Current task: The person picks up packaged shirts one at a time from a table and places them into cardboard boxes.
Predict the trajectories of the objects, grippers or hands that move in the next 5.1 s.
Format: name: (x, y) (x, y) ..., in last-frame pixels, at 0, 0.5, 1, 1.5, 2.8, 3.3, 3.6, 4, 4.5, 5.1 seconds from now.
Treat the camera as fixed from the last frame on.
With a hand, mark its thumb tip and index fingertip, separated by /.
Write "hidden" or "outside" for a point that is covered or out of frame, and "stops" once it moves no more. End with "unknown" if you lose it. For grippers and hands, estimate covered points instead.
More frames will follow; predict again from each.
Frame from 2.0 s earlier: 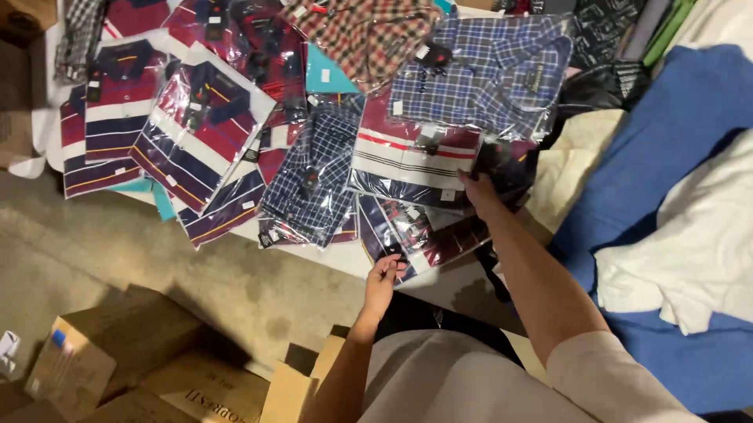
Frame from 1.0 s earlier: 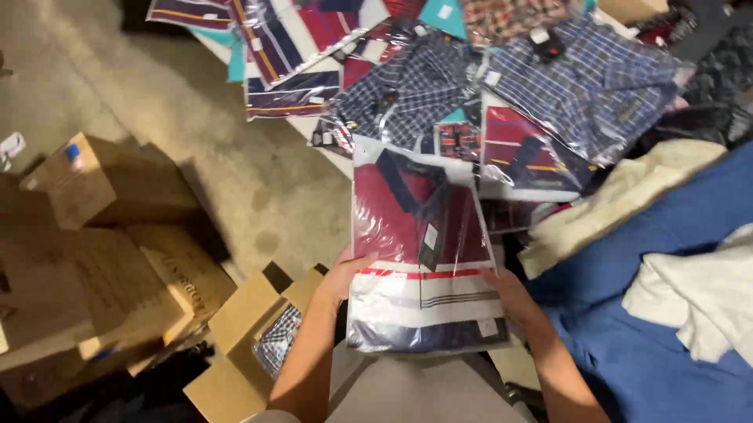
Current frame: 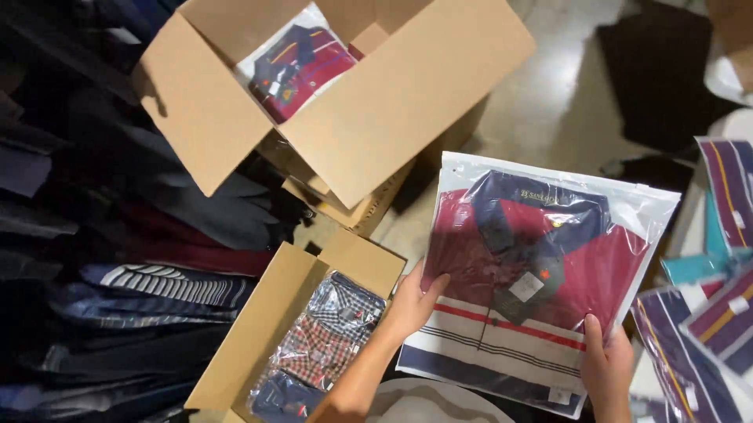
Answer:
bagged maroon polo with red and white stripes: (529, 282) (548, 86) outside (310, 34) outside hidden hidden hidden hidden hidden
bagged teal polo shirt: (698, 262) (698, 262) (698, 262) (698, 262) (698, 262) (698, 262) (698, 262) (686, 271) (750, 276) outside
left hand: (445, 273)/(447, 262) (456, 130)/(450, 126) (329, 46)/(314, 48) (285, 79)/(268, 78) outside (706, 203)/(694, 213) (689, 250)/(677, 256) (683, 280)/(652, 273) (729, 285)/(700, 271) outside
right hand: (593, 319)/(587, 317) (608, 132)/(604, 147) (442, 13)/(447, 10) (342, 26)/(338, 25) (591, 5)/(576, 13) (642, 316)/(630, 320) (642, 324)/(628, 326) (627, 291)/(631, 301) (694, 314)/(713, 322) outside

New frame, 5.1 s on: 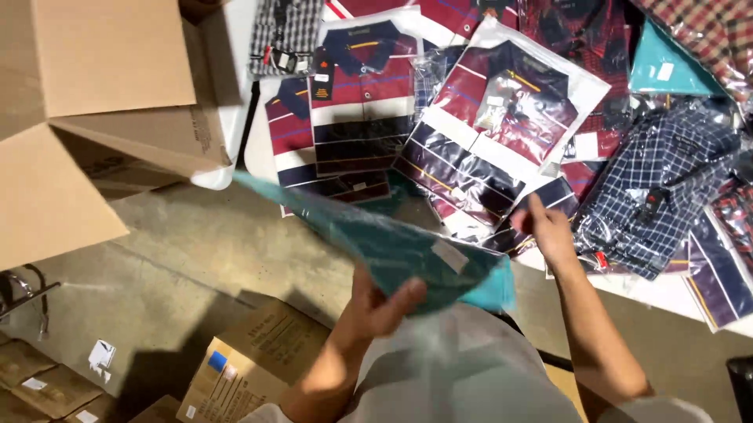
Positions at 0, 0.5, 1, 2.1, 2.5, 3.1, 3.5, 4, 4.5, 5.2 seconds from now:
bagged teal polo shirt: (398, 253) (481, 233) (405, 196) (65, 236) outside (32, 172) outside (104, 124) (113, 131) (58, 96)
left hand: (434, 272)/(428, 282) (511, 348)/(494, 353) (315, 240)/(323, 220) (34, 293)/(50, 311) outside outside outside (62, 144)/(63, 137) (91, 153)/(104, 142) outside
right hand: (523, 193)/(510, 219) (512, 210)/(507, 187) (471, 189)/(475, 138) (95, 207)/(101, 193) (13, 181)/(24, 169) (111, 189)/(130, 173) outside (116, 101)/(137, 101) (112, 112)/(151, 106) outside

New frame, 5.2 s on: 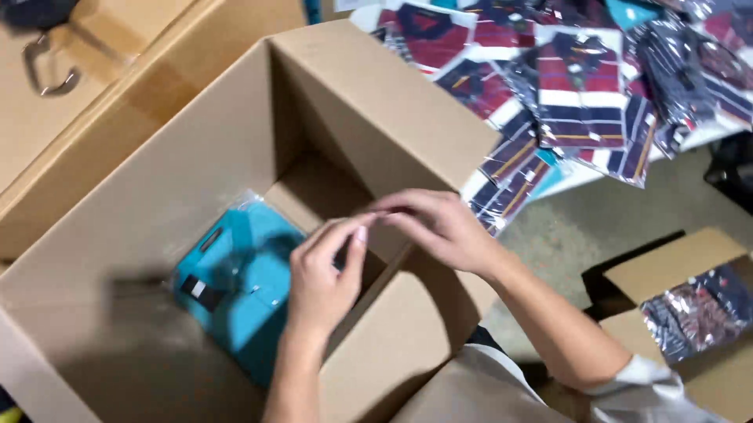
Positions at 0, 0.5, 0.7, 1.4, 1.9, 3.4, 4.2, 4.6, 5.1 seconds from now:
bagged maroon, white and navy striped polo: (488, 108) (488, 108) (488, 108) (484, 110) (532, 73) outside outside outside outside
left hand: (362, 230)/(380, 217) (603, 269)/(611, 267) (576, 233)/(574, 226) (459, 165)/(445, 168) (525, 99)/(511, 108) outside outside outside outside
right hand: (386, 216)/(369, 208) (562, 267)/(556, 267) (580, 258)/(570, 257) (580, 251)/(568, 256) (565, 221)/(555, 224) outside outside outside outside

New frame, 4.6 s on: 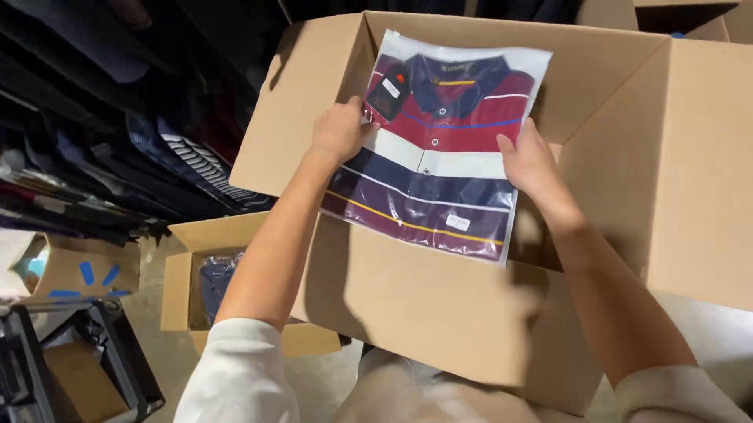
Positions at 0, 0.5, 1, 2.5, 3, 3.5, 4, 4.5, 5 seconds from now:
bagged maroon, white and navy striped polo: (433, 147) (415, 150) (418, 149) hidden hidden hidden hidden hidden hidden
left hand: (375, 126)/(359, 116) (381, 156)/(378, 153) (412, 166)/(408, 156) outside outside outside outside outside outside
right hand: (503, 139)/(514, 131) (454, 169)/(470, 170) (463, 174)/(482, 182) outside outside outside outside outside outside

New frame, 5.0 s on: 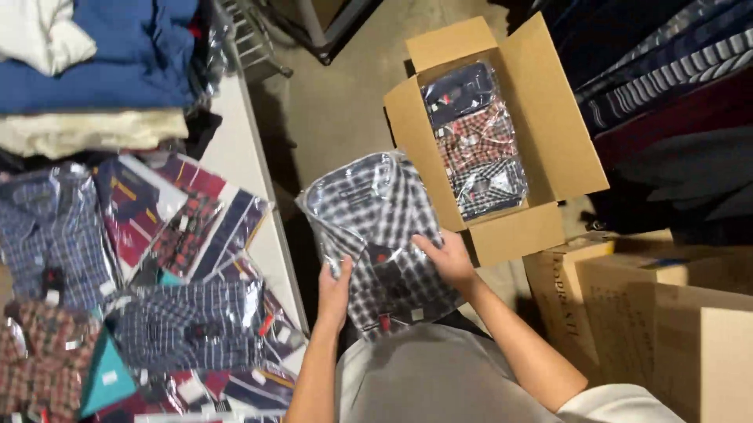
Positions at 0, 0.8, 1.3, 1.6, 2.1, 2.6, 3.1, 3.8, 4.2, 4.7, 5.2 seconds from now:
bagged black and white plaid shirt: (380, 244) (451, 135) (483, 149) (483, 174) (495, 188) stops
bagged navy checked shirt: (194, 327) (194, 327) (194, 327) (194, 327) (194, 327) (194, 327) (194, 327) (194, 327) (196, 319) (179, 336) (235, 332)
left hand: (348, 258)/(340, 249) (428, 124)/(430, 113) (455, 141)/(459, 135) (468, 157)/(467, 155) (483, 169)/(487, 167) (469, 170)/(468, 165) (476, 165)/(468, 169) (419, 245)/(425, 228) (334, 279)/(335, 258) (303, 293)/(308, 267) (307, 326)/(320, 341)
right hand: (404, 236)/(425, 255) (466, 168)/(468, 175) (499, 167)/(501, 183) (485, 209)/(483, 212) (498, 211)/(502, 209) (476, 211)/(480, 221) (458, 183)/(457, 180) (320, 238)/(333, 248) (211, 287)/(184, 282) (174, 304)/(175, 300) (220, 314)/(214, 323)

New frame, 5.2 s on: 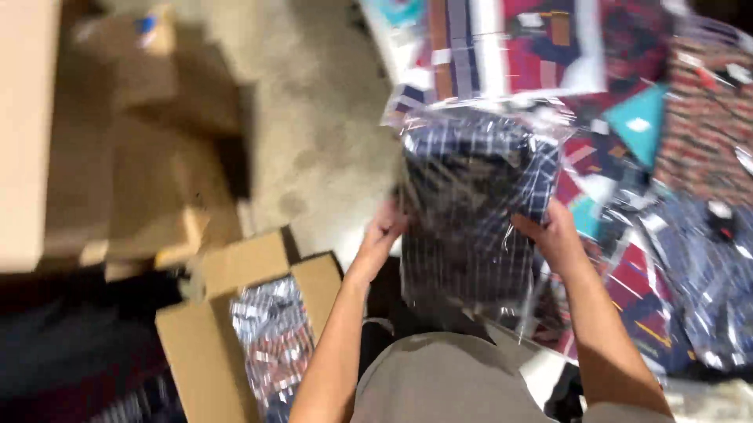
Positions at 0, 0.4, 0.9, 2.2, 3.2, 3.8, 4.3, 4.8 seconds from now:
bagged navy checked shirt: (473, 217) (254, 345) outside (269, 366) (272, 355) stops
bagged maroon, white and navy striped polo: hidden hidden hidden hidden (500, 190) (500, 190) (498, 175) (489, 303)
left hand: (409, 211)/(401, 191) (262, 328)/(267, 319) (245, 422)/(265, 416) (296, 371)/(294, 381) (282, 367)/(288, 358) (342, 307)/(348, 301) (382, 309)/(385, 307) (382, 274)/(431, 274)
right hand: (506, 218)/(513, 207) (291, 312)/(305, 276) (258, 378)/(273, 354) (282, 336)/(284, 324) (341, 316)/(341, 318) (483, 271)/(474, 280) (514, 208)/(507, 216) (564, 315)/(555, 280)

